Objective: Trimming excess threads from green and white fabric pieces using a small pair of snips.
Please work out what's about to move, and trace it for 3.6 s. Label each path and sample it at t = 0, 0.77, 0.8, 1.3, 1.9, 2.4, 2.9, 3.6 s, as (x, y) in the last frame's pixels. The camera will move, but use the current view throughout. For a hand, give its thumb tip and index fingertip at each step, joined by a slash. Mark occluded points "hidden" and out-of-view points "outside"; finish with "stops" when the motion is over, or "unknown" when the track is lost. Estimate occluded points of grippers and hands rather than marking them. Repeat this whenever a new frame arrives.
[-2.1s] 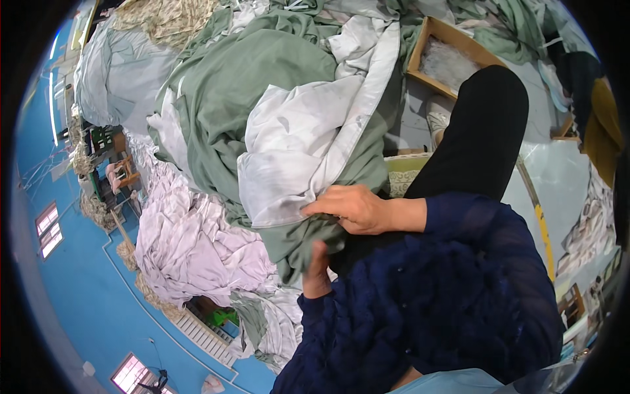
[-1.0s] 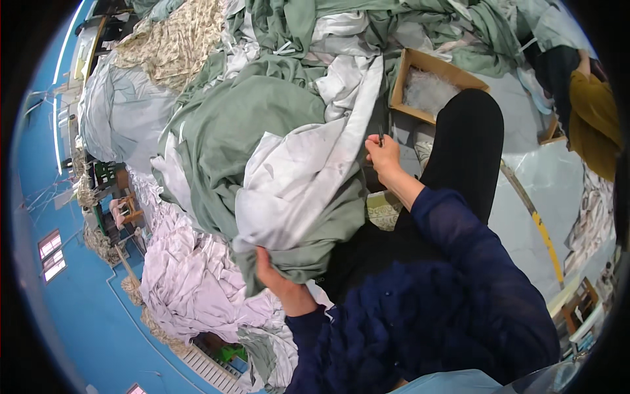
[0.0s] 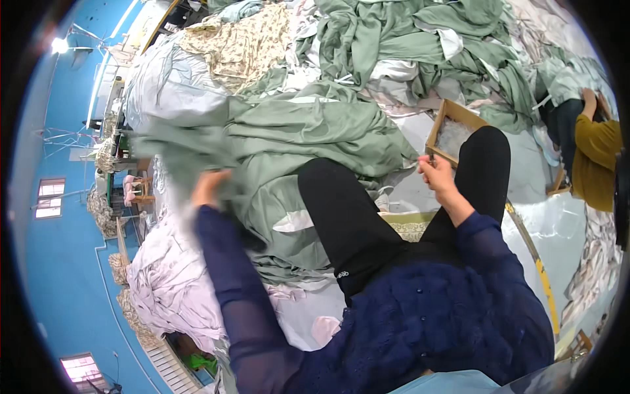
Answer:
small black thread snips: (431, 158) (480, 114) (480, 112) (486, 120) (474, 115) (464, 111) (427, 70) (436, 55)
green and white fabric piece: (285, 153) (304, 155) (304, 155) (302, 164) (272, 173) stops
green and white fabric piece: (384, 41) (384, 41) (384, 41) (384, 41) (376, 36) (383, 21) (361, 25) (365, 20)
left hand: (223, 179)/(223, 173) (353, 127)/(360, 109) (351, 126)/(357, 111) (347, 186)/(343, 186) (349, 80)/(345, 83) (306, 74)/(310, 73) (382, 70)/(382, 66) (408, 70)/(412, 72)
right hand: (420, 162)/(419, 160) (470, 118)/(469, 118) (470, 117)/(469, 117) (476, 124)/(476, 128) (469, 108)/(468, 115) (453, 112)/(445, 114) (415, 70)/(414, 72) (425, 48)/(426, 53)

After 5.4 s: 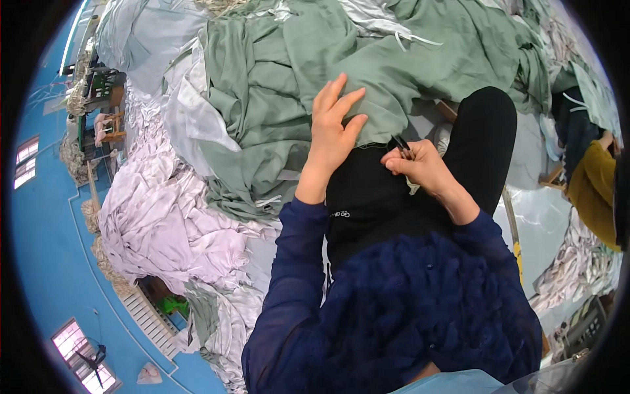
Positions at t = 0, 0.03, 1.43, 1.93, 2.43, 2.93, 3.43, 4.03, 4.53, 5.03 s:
small black thread snips: (403, 148) (402, 149) (371, 147) (368, 142) (404, 152) (540, 120) (478, 120) (387, 130) (416, 125) (468, 46)
green and white fabric piece: (404, 64) (403, 65) (406, 72) (404, 70) (402, 68) (453, 45) (453, 45) (397, 64) (450, 42) (463, 26)
left hand: (362, 118)/(362, 94) (363, 118)/(364, 93) (366, 110)/(375, 88) (367, 102)/(381, 84) (364, 100)/(377, 79) (377, 118)/(372, 85) (347, 76)/(344, 75) (332, 136)/(328, 123) (376, 112)/(379, 98) (284, 111)/(289, 102)
right hand: (388, 160)/(388, 160) (389, 163)/(389, 163) (371, 151)/(374, 147) (362, 148)/(364, 136) (397, 153)/(402, 152) (524, 113)/(523, 113) (514, 115)/(524, 105) (383, 134)/(385, 112) (406, 124)/(407, 118) (457, 96)/(460, 85)

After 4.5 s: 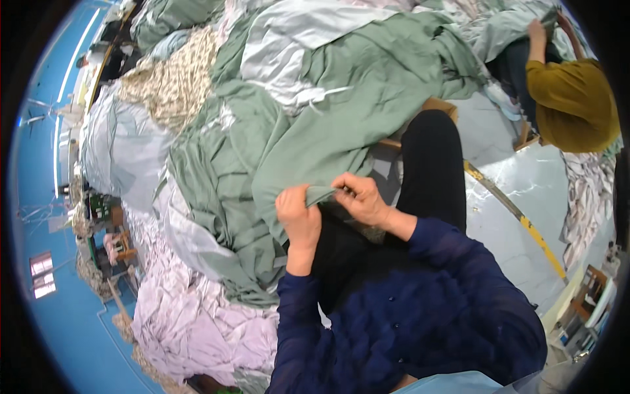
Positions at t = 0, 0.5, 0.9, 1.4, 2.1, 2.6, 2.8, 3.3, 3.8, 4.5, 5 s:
small black thread snips: (346, 190) (349, 101) (349, 20) outside (307, 40) (264, 87) (265, 85) (314, 64) (330, 60) (326, 62) (322, 64)
green and white fabric piece: (345, 98) (341, 82) (305, 69) (289, 63) (321, 54) (323, 55) (321, 51) (307, 74) (289, 66) (288, 67) (281, 52)
left hand: (309, 196)/(306, 184) (234, 231)/(233, 225) (241, 160)/(242, 151) (280, 151)/(280, 151) (334, 89)/(331, 86) (266, 67)/(286, 58) (263, 65)/(282, 60) (277, 125)/(265, 127) (280, 97)/(281, 94) (264, 88)/(284, 81) (307, 106)/(313, 97)
right hand: (337, 194)/(336, 189) (369, 147)/(365, 137) (336, 19)/(336, 28) outside (328, 44)/(330, 44) (274, 91)/(268, 75) (275, 90)/(269, 76) (299, 64)/(298, 60) (319, 65)/(320, 63) (315, 102)/(320, 99) (308, 68)/(311, 72)

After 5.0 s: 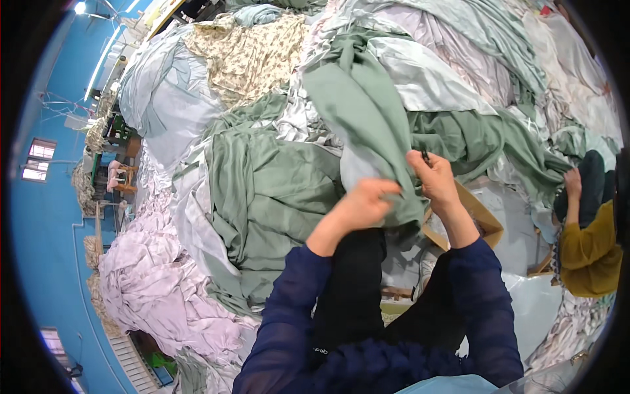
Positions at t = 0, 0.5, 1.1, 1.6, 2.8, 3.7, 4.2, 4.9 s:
small black thread snips: (426, 158) (416, 173) hidden hidden hidden (392, 302) (414, 275) (426, 269)
green and white fabric piece: (389, 113) (402, 123) (390, 136) (381, 116) (350, 253) (359, 273) (349, 288) (352, 282)
left hand: (392, 200)/(403, 193) (372, 162)/(382, 169) (335, 149)/(327, 140) (404, 206)/(415, 184) (224, 279)/(239, 251) (296, 289)/(298, 284) (283, 306)/(283, 310) (313, 310)/(313, 305)
right hand: (412, 156)/(410, 157) (399, 185)/(398, 185) (431, 133)/(424, 138) (416, 74)/(422, 67) (395, 310)/(393, 309) (382, 301)/(383, 297) (399, 280)/(403, 282) (410, 270)/(412, 272)

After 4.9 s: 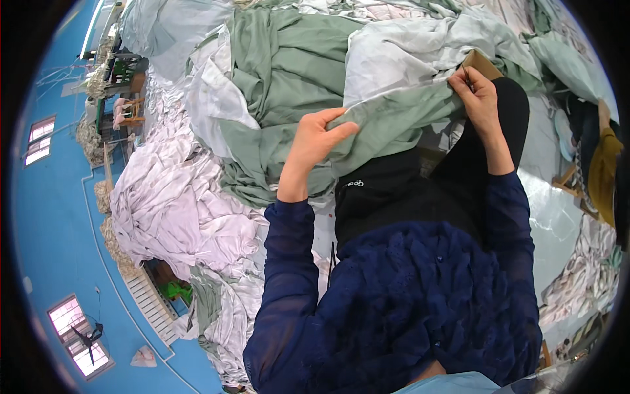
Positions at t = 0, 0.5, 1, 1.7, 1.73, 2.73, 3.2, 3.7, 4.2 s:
small black thread snips: (468, 79) (435, 112) (404, 119) (408, 126) (405, 123) (401, 125) (412, 126) stops
left hand: (350, 120)/(349, 118) (376, 120)/(378, 116) (387, 124)/(387, 124) (388, 126)/(390, 124) (388, 126)/(390, 124) (390, 126)/(393, 126) stops
right hand: (452, 79)/(454, 83) (415, 106)/(417, 99) (397, 123)/(401, 117) (405, 130)/(405, 117) (407, 130)/(406, 116) (404, 131)/(407, 124) (408, 132)/(413, 124) stops

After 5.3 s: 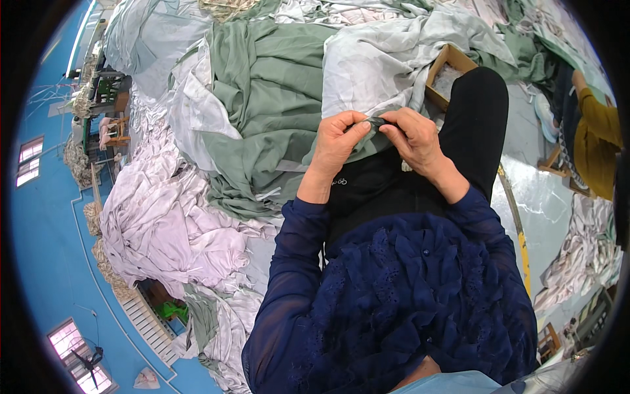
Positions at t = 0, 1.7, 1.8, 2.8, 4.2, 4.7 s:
small black thread snips: (381, 121) (396, 130) (396, 131) (396, 136) (400, 138) hidden
left hand: (367, 124)/(370, 124) (379, 131)/(377, 128) (379, 131)/(377, 128) (376, 136)/(379, 135) (378, 135)/(380, 137) unknown
right hand: (384, 128)/(386, 120) (397, 138)/(397, 123) (398, 139)/(398, 123) (402, 145)/(400, 127) (405, 146)/(403, 130) unknown

